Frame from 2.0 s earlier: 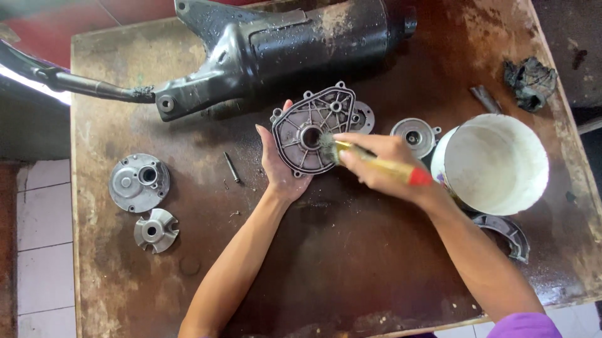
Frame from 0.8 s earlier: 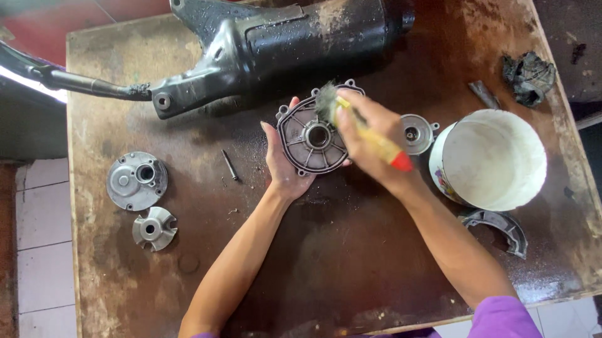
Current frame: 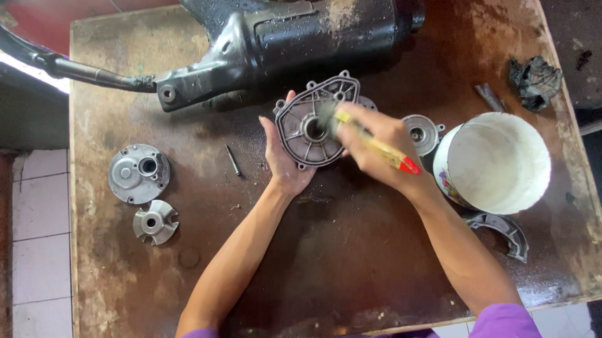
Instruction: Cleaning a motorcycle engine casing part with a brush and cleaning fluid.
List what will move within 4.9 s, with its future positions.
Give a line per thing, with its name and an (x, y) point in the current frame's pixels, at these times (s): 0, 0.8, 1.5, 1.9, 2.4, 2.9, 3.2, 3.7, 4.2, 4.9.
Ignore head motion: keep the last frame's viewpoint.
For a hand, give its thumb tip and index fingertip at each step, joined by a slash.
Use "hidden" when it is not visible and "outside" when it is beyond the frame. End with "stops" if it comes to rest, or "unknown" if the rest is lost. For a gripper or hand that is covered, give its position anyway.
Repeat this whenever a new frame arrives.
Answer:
ribbed gray metal engine casing cover: (316, 121) (316, 126) (322, 127) (319, 125) (329, 132) (329, 132) (327, 130) (332, 135) (315, 126) (310, 124)
yellow paintbrush with red tip: (371, 142) (379, 150) (380, 140) (376, 146) (383, 143) (362, 162) (362, 161) (381, 145) (374, 151) (372, 153)
left hand: (260, 119)/(296, 92) (258, 120)/(296, 93) (264, 121)/(303, 96) (262, 119)/(301, 94) (273, 121)/(314, 100) (274, 123)/(312, 101) (271, 119)/(310, 97) (279, 123)/(318, 103) (265, 122)/(300, 98) (257, 124)/(291, 96)
right hand: (350, 116)/(349, 94) (355, 134)/(344, 121) (355, 121)/(352, 104) (338, 149)/(329, 132) (349, 138)/(340, 119) (335, 150)/(325, 135) (324, 160)/(316, 148) (353, 135)/(346, 116) (346, 141)/(338, 120) (353, 123)/(348, 106)

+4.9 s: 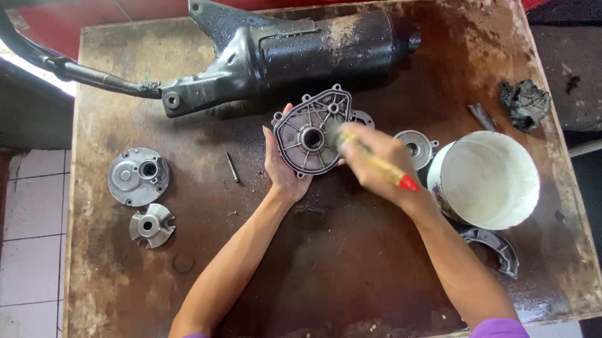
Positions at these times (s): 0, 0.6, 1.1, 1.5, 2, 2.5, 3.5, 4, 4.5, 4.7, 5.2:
ribbed gray metal engine casing cover: (312, 131) (316, 134) (328, 144) (323, 137) (323, 137) (320, 135) (330, 141) (313, 128) (313, 132) (316, 132) (311, 131)
yellow paintbrush with red tip: (373, 161) (356, 179) (378, 158) (409, 132) (398, 140) (408, 132) (389, 146) (371, 161) (378, 163) (380, 165) (372, 168)
left hand: (262, 129)/(295, 104) (266, 128)/(294, 104) (284, 132)/(318, 113) (275, 128)/(306, 107) (276, 128)/(307, 106) (274, 129)/(305, 106) (287, 129)/(320, 110) (270, 124)/(294, 100) (270, 125)/(290, 100) (270, 127)/(289, 101) (267, 126)/(284, 100)
right hand: (355, 132)/(351, 115) (324, 177)/(314, 161) (357, 136)/(355, 121) (385, 111)/(389, 106) (373, 116)/(375, 111) (370, 121)/(370, 119) (355, 136)/(353, 128) (337, 163)/(331, 156) (342, 162)/(335, 148) (356, 143)/(348, 132) (350, 143)/(345, 129)

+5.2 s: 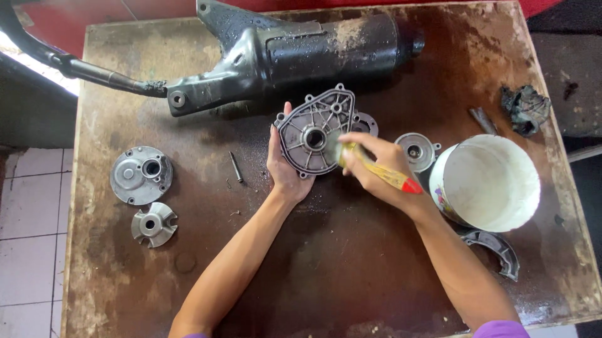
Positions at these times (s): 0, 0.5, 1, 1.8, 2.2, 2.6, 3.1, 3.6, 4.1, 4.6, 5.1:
ribbed gray metal engine casing cover: (314, 131) (320, 134) (322, 133) (317, 135) (320, 132) (319, 137) (322, 137) stops
yellow paintbrush with red tip: (374, 169) (385, 164) (389, 156) (380, 165) (390, 152) (378, 164) (383, 163) (382, 162) (380, 158) (391, 147) (391, 151)
left hand: (271, 125)/(289, 100) (289, 140)/(295, 101) (290, 140)/(299, 102) (287, 140)/(296, 105) (288, 140)/(300, 104) (287, 142)/(299, 107) (290, 141)/(302, 107) stops
right hand: (353, 143)/(349, 130) (367, 131)/(362, 118) (372, 123)/(367, 111) (355, 148)/(345, 136) (363, 133)/(354, 122) (350, 160)/(338, 145) (357, 144)/(353, 123) (358, 140)/(352, 125) (361, 132)/(358, 115) (370, 120)/(371, 103) (366, 127)/(366, 113)

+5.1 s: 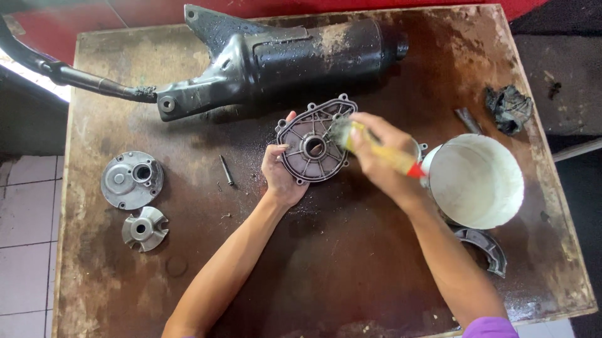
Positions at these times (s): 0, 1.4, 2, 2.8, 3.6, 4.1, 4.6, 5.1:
yellow paintbrush with red tip: (380, 152) (483, 171) (386, 157) (353, 142) (370, 139) (362, 149) (357, 159) (363, 150)
left hand: (282, 146)/(294, 112) (292, 139)/(306, 107) (299, 139)/(301, 107) (274, 127)/(293, 108) (274, 130)/(294, 111) (275, 129)/(295, 112) (269, 129)/(289, 110) (276, 129)/(296, 111)
right hand: (354, 129)/(354, 115) (466, 152)/(464, 147) (354, 145)/(351, 127) (320, 142)/(312, 131) (338, 129)/(331, 119) (330, 148)/(321, 136) (322, 162)/(313, 146) (334, 146)/(328, 125)

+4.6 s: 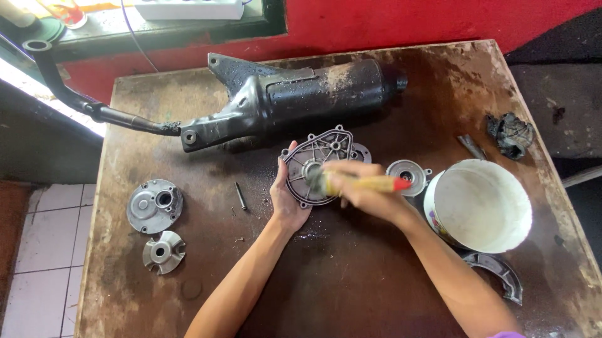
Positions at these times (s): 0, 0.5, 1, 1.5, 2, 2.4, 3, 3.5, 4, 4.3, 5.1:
yellow paintbrush with red tip: (361, 184) (367, 176) (364, 180) (362, 180) (366, 178) (360, 187) (352, 193) (355, 182) (355, 187) (356, 181) (372, 171)
right hand: (328, 187)/(319, 172) (339, 173)/(333, 153) (337, 180)/(328, 169) (335, 178)/(327, 168) (342, 170)/(335, 158) (342, 163)/(337, 155) (331, 173)/(324, 163) (336, 166)/(326, 160) (334, 167)/(327, 157) (332, 168)/(324, 161) (340, 172)/(329, 166)

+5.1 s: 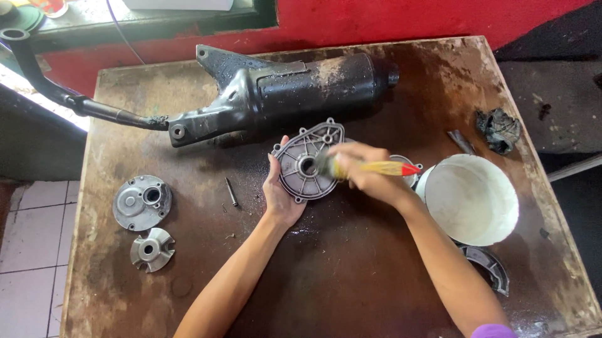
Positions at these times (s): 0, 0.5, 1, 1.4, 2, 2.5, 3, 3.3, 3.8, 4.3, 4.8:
ribbed gray metal engine casing cover: (309, 161) (310, 162) (313, 159) (320, 163) (323, 166) (321, 158) (323, 163) (320, 163) (319, 162) (302, 155) (304, 157)
yellow paintbrush with red tip: (369, 167) (372, 167) (358, 175) (366, 166) (412, 163) (495, 183) (361, 169) (350, 164) (344, 169) (357, 174) (369, 167)
left hand: (269, 153)/(289, 135) (269, 153)/(290, 135) (271, 152)/(292, 132) (280, 154)/(301, 136) (283, 152)/(306, 136) (281, 147)/(300, 129) (281, 153)/(303, 135) (279, 154)/(299, 136) (276, 153)/(295, 133) (260, 155)/(277, 134) (260, 156)/(277, 133)
right hand: (337, 168)/(325, 161) (342, 159)/(335, 152) (331, 163)/(326, 155) (352, 138)/(348, 131) (388, 153)/(380, 148) (471, 174)/(464, 170) (342, 152)/(337, 140) (322, 166)/(312, 155) (312, 175)/(301, 164) (326, 176)/(315, 169) (338, 169)/(324, 162)

